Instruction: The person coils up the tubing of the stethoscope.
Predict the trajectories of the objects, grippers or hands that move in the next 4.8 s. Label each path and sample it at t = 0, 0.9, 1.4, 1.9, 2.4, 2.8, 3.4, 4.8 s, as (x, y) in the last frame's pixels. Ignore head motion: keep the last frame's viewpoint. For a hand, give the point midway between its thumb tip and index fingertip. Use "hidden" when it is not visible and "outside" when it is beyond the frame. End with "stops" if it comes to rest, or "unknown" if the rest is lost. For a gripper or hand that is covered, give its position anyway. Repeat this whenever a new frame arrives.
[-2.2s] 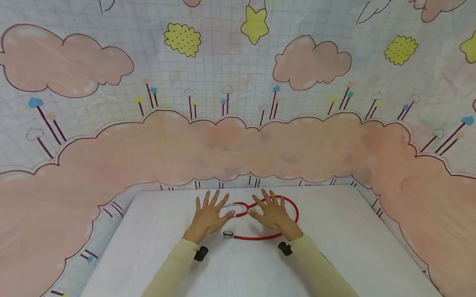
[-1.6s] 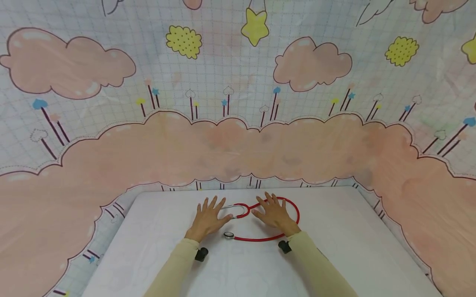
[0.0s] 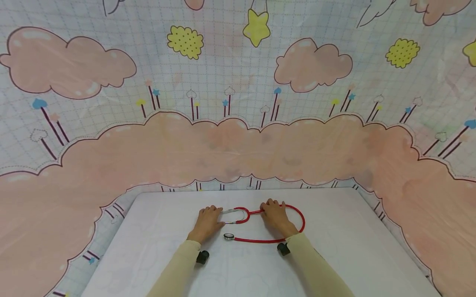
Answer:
red stethoscope: (248, 215) (246, 214) (245, 210) (246, 210) (245, 212) (247, 217) (251, 224) (256, 230)
left hand: (219, 217) (217, 221) (217, 222) (221, 217) (220, 219) (222, 223) (226, 228) (235, 234)
right hand: (255, 212) (253, 209) (252, 206) (254, 206) (261, 207) (263, 208) (257, 205) (238, 214)

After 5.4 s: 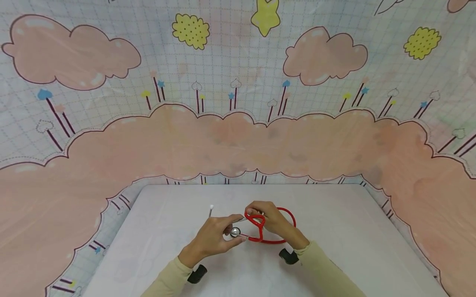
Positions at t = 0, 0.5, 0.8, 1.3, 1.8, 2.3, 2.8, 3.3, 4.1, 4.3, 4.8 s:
red stethoscope: (260, 226) (257, 221) (254, 216) (255, 216) (247, 212) (241, 210) (240, 213) (242, 217) (248, 216) (250, 215) (253, 217)
left hand: (240, 228) (237, 223) (236, 219) (235, 219) (229, 211) (224, 208) (222, 211) (224, 214) (229, 214) (231, 215) (233, 219)
right hand: (241, 214) (247, 217) (249, 221) (250, 223) (251, 224) (250, 229) (248, 236) (252, 235) (251, 215) (251, 210) (251, 210)

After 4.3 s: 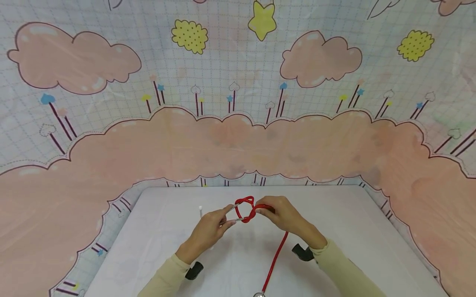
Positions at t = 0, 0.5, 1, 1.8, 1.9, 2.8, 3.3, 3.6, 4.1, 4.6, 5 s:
red stethoscope: (249, 216) (251, 218) (253, 224) (255, 220) (255, 219) (240, 202) (236, 200) (234, 200) (233, 201) (234, 203) (237, 207)
left hand: (230, 216) (233, 220) (237, 225) (240, 222) (240, 222) (225, 205) (222, 202) (220, 202) (218, 202) (220, 205) (223, 211)
right hand: (250, 211) (250, 211) (251, 211) (249, 205) (248, 206) (242, 216) (242, 222) (241, 226) (242, 234) (246, 234) (249, 233)

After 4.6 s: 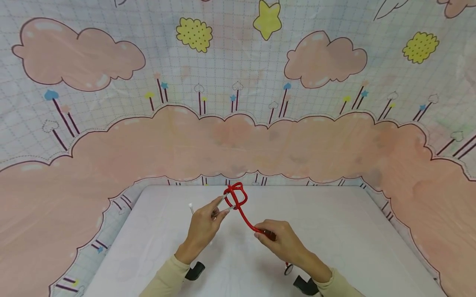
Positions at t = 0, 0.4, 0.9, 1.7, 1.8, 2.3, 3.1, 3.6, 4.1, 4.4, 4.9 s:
red stethoscope: (237, 202) (239, 206) (246, 213) (253, 224) (254, 225) (257, 231) (260, 232) (251, 215) (246, 205) (243, 203) (240, 203)
left hand: (222, 204) (225, 210) (230, 216) (238, 227) (239, 228) (242, 232) (245, 233) (238, 219) (235, 212) (232, 210) (229, 209)
right hand: (248, 234) (252, 232) (255, 228) (259, 220) (258, 220) (257, 220) (257, 214) (253, 212) (247, 218) (246, 219) (246, 224)

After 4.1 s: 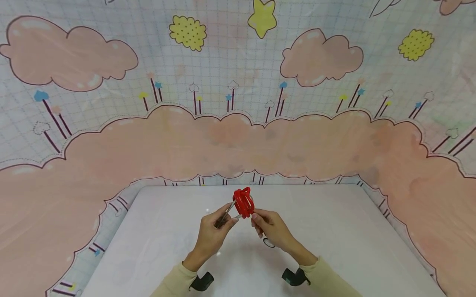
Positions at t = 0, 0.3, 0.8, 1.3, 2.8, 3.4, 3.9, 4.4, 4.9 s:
red stethoscope: (242, 205) (239, 203) (237, 203) (238, 207) (242, 211) (243, 211) (243, 212) (245, 216) (246, 216)
left hand: (231, 212) (229, 210) (226, 210) (226, 213) (230, 218) (231, 218) (231, 219) stops
right hand: (244, 218) (243, 219) (243, 225) (244, 226) (250, 223) (251, 225) (252, 225) (251, 232) (249, 230)

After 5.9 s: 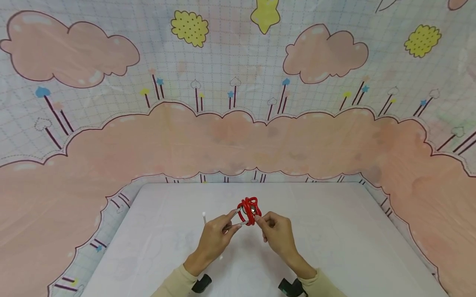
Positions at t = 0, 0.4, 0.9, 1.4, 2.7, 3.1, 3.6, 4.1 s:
right hand: (252, 222) (251, 221) (251, 221) (250, 220) (252, 209) (253, 207) stops

